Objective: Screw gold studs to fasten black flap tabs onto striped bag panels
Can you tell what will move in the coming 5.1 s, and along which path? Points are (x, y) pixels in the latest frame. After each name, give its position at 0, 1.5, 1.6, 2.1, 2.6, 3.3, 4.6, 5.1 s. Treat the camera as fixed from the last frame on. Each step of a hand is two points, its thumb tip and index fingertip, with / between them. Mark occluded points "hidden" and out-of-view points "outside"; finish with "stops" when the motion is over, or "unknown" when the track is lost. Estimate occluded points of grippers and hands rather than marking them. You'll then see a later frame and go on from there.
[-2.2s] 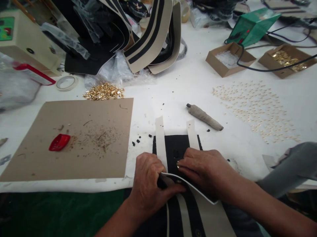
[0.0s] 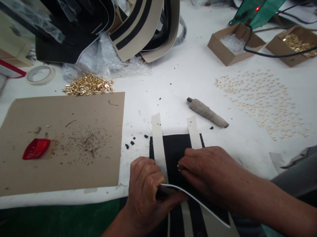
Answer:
beige and black striped bag panel: (193, 216) (194, 216) (194, 215) (194, 214) (197, 213) (200, 216) (188, 214) (188, 213)
right hand: (184, 169)/(188, 177) (185, 173)/(184, 178) (184, 172)/(185, 179) (184, 170)/(187, 178) (218, 193)/(204, 182) (191, 171)/(186, 171) (183, 171)/(185, 176) (180, 169)/(178, 170)

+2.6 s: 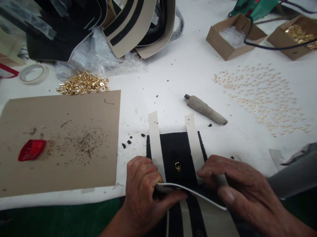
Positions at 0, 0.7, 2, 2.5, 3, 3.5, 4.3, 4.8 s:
beige and black striped bag panel: (193, 213) (197, 216) (184, 214) (184, 214) (183, 214) (184, 215) (174, 202) (182, 213)
left hand: (183, 188)/(165, 182) (182, 186)/(165, 184) (180, 188)/(163, 185) (182, 189)/(162, 185) (182, 189)/(162, 185) (183, 190)/(162, 184) (175, 188)/(162, 183) (181, 188)/(162, 185)
right hand: (215, 193)/(201, 182) (188, 170)/(184, 170) (180, 169)/(183, 175) (177, 168)/(176, 168) (177, 169)/(177, 172) (178, 171)/(179, 173) (180, 169)/(177, 172) (206, 205)/(192, 189)

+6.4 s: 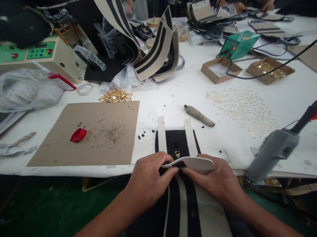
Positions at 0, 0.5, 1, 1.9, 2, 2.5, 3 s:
beige and black striped bag panel: (191, 199) (190, 192) (189, 195) (186, 187) (186, 187) (192, 198) (194, 204)
left hand: (174, 166)/(173, 166) (173, 150)/(173, 147) (172, 153)/(174, 149) (168, 148)/(172, 144) (168, 147)/(172, 143) (181, 159)/(178, 149) (181, 162)/(179, 153)
right hand: (186, 165)/(190, 172) (182, 152)/(185, 155) (182, 156)/(187, 159) (180, 153)/(185, 156) (181, 153)/(185, 155) (181, 152)/(184, 151) (199, 159)/(202, 140)

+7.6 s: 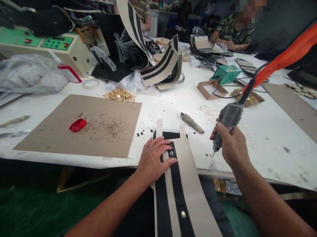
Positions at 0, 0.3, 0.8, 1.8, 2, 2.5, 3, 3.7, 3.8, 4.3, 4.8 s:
beige and black striped bag panel: (181, 190) (181, 190) (179, 190) (179, 183) (180, 181) (181, 179) (180, 178) (180, 175) (180, 174) stops
gray electric screwdriver: (226, 124) (210, 123) (223, 119) stops
left hand: (175, 160)/(172, 151) (174, 160)/(171, 151) (175, 160)/(172, 150) (175, 160)/(171, 147) (174, 159)/(171, 150) (172, 160)/(173, 157) (172, 159)/(173, 156) (172, 158)/(172, 154) stops
right hand: (216, 124)/(214, 126) (209, 130)/(212, 123) (173, 153)/(168, 152) (183, 155)/(180, 156) (182, 155)/(182, 158) (182, 157)/(180, 159) (184, 152)/(183, 154) (188, 148)/(187, 147) (188, 148)/(187, 147) (187, 147)/(185, 148) (183, 146)/(183, 148)

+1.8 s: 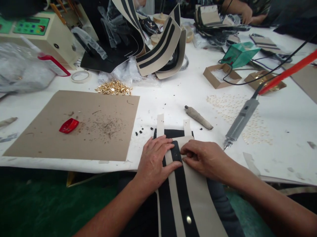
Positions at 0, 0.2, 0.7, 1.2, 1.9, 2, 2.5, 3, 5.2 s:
beige and black striped bag panel: (186, 192) (186, 189) (187, 186) (186, 186) (186, 182) (186, 181) (185, 180) (186, 178) (176, 194)
left hand: (179, 163)/(175, 148) (179, 162)/(175, 151) (177, 164)/(178, 160) (177, 163)/(177, 159) (177, 162)/(176, 157) (177, 161)/(176, 157) (177, 161)/(176, 157) (176, 159)/(176, 156) (174, 170)/(175, 168)
right hand: (188, 157)/(186, 157) (188, 157)/(188, 160) (188, 159)/(185, 161) (191, 154)/(188, 155) (195, 148)/(194, 147) (194, 148)/(193, 147) (193, 147)/(191, 148) (189, 146)/(188, 149) unknown

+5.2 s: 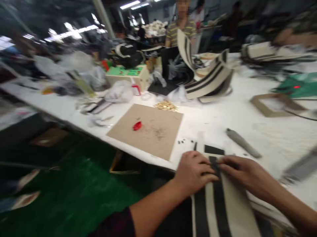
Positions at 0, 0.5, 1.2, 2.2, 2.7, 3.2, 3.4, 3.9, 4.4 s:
beige and black striped bag panel: (222, 201) (228, 207) (231, 206) (229, 203) (225, 201) (220, 198) (230, 205) (228, 203) (226, 201)
left hand: (220, 178)/(221, 177) (222, 176)/(219, 171) (222, 174)/(219, 169) (229, 189)/(221, 179) unknown

